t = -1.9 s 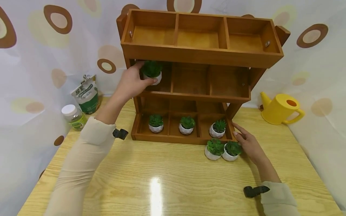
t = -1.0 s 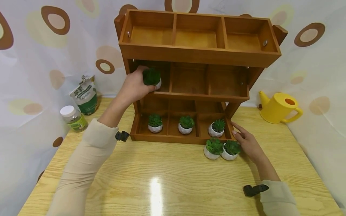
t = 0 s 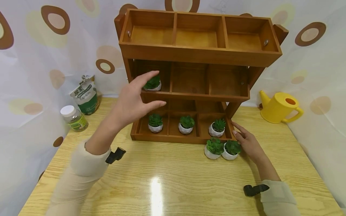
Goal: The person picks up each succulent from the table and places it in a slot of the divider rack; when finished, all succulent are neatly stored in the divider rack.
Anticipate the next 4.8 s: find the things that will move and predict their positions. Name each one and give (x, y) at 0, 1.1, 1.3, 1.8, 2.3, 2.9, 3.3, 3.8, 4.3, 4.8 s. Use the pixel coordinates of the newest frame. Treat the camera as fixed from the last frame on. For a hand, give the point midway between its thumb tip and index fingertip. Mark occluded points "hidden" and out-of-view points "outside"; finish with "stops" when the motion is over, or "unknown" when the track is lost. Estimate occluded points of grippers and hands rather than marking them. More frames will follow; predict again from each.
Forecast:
succulent in white pot: (214, 149) (214, 149) (214, 149) (214, 149) (214, 149) (215, 151) (216, 152) (216, 154) (214, 152) (208, 135)
left hand: (167, 89) (197, 138) (202, 142) (210, 144) (213, 147) (216, 148) (218, 149) (220, 151) (218, 148) (212, 133)

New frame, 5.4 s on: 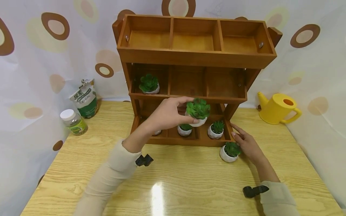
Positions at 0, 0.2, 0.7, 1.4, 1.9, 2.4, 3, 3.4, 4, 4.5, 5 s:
succulent in white pot: (197, 112) (195, 103) (190, 83) (190, 81) (193, 84) (193, 85) (189, 86) stops
left hand: (200, 111) (198, 103) (192, 83) (194, 80) (197, 85) (196, 85) (194, 83) (197, 84) (211, 115) (221, 141) (225, 149)

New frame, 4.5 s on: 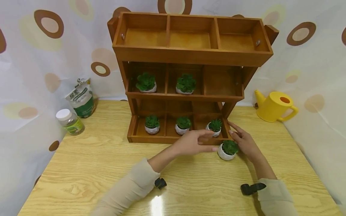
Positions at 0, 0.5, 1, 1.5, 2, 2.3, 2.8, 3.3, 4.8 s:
succulent in white pot: (228, 150) (228, 150) (228, 150) (231, 152) (233, 152) (232, 152) (224, 150) (214, 144) (201, 116)
left hand: (218, 139) (222, 148) (227, 149) (229, 148) (234, 150) (233, 150) (228, 147) (217, 141) (205, 114)

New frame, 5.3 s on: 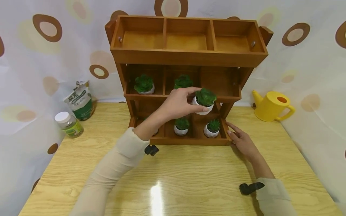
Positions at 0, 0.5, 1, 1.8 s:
succulent in white pot: (204, 101) (215, 90) (223, 84) (229, 84)
left hand: (208, 100) (217, 88) (225, 82) (230, 84)

